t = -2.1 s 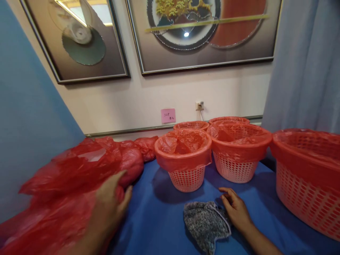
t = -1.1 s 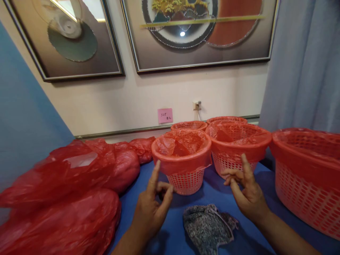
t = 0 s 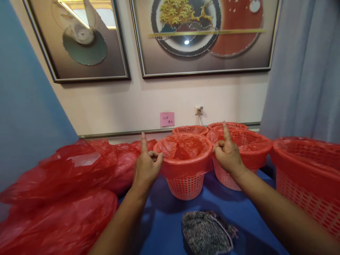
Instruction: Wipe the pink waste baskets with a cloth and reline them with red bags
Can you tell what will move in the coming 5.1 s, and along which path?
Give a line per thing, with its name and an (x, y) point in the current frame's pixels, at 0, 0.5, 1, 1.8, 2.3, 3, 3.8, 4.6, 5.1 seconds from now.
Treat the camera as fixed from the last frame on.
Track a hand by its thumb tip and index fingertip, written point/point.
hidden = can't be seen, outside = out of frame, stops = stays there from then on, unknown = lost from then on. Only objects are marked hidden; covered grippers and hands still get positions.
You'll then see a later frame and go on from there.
pink perforated waste basket: (185, 175) (185, 175) (186, 172) (184, 185) (178, 186) (185, 184) (183, 187) (180, 184) (176, 185)
thin red bin liner: (184, 149) (184, 149) (182, 149) (181, 156) (176, 158) (183, 156) (181, 160) (178, 158) (169, 162)
left hand: (161, 152)/(146, 134) (166, 156)/(157, 141) (180, 165)/(183, 161) (178, 183)/(173, 169) (154, 182)/(149, 172) (160, 186)/(153, 174) (157, 186)/(150, 176) (161, 172)/(162, 176) (119, 156)/(124, 159)
right hand: (218, 147)/(223, 122) (216, 163)/(221, 146) (206, 185)/(205, 175) (205, 188)/(203, 175) (203, 193)/(204, 177) (208, 168)/(212, 154) (197, 178)/(198, 168) (201, 179)/(198, 169) (203, 179)/(201, 168)

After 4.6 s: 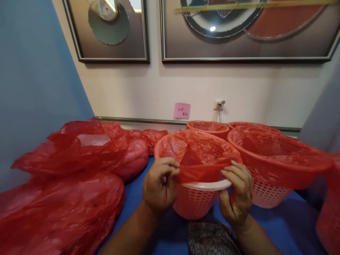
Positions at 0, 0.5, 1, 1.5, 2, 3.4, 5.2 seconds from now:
pink perforated waste basket: (195, 187) (188, 185) (192, 184) (186, 180) (201, 175) (203, 161) (192, 165)
thin red bin liner: (198, 154) (181, 156) (179, 153) (173, 141) (182, 149) (157, 168) (158, 178)
left hand: (177, 170)/(177, 174) (129, 140)/(134, 145) (155, 155)/(158, 157) (119, 153)/(117, 152) (143, 189)/(131, 178) (155, 174)/(146, 163) (164, 184)/(164, 175)
right hand: (224, 187)/(223, 174) (227, 187)/(226, 173) (229, 183)/(228, 171) (221, 183)/(224, 176) (224, 188)/(227, 180) (225, 185)/(229, 180) (221, 188)/(227, 174)

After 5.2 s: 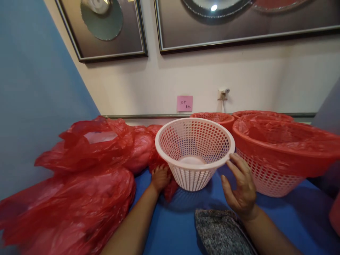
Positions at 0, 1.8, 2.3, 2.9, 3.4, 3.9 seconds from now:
stuffed red plastic bag: (101, 147) (103, 140) (104, 111) (190, 108) (208, 129) hidden
left hand: (170, 175)/(169, 167) (99, 143)/(99, 142) (66, 84)/(60, 75) (157, 83)/(158, 81) (196, 143)/(204, 127) unknown
right hand: (224, 177)/(230, 164) (215, 174)/(210, 168) (215, 173)/(209, 167) (216, 173)/(210, 166) (214, 174)/(208, 168) (213, 174)/(207, 169)

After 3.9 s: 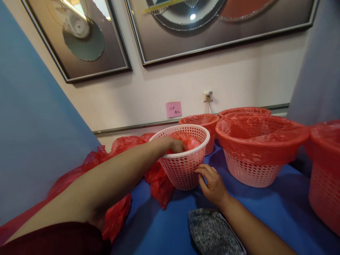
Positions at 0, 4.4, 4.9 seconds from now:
pink perforated waste basket: (257, 157) (257, 157) (254, 149)
thin red bin liner: (261, 135) (252, 119) (253, 116)
right hand: (201, 176)/(194, 172) (311, 124)/(303, 112) (302, 98)/(298, 98)

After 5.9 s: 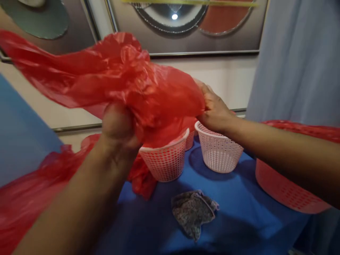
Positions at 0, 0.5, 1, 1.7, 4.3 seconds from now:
stuffed red plastic bag: (29, 202) (29, 202) (29, 202) outside (222, 123)
right hand: (182, 108)/(182, 83) (143, 198)/(130, 179) (172, 216)/(168, 211) (175, 218)/(173, 215) (170, 217)/(163, 211)

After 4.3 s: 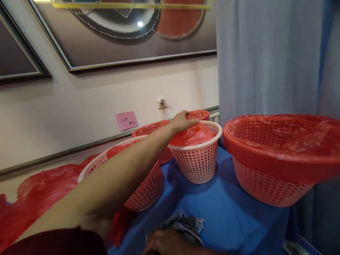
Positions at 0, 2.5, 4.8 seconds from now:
pink perforated waste basket: (137, 183) hidden outside
pink perforated waste basket: (197, 154) outside outside
pink perforated waste basket: (276, 166) hidden (218, 169)
thin red bin liner: (284, 144) hidden (222, 143)
stuffed red plastic bag: (192, 135) hidden outside

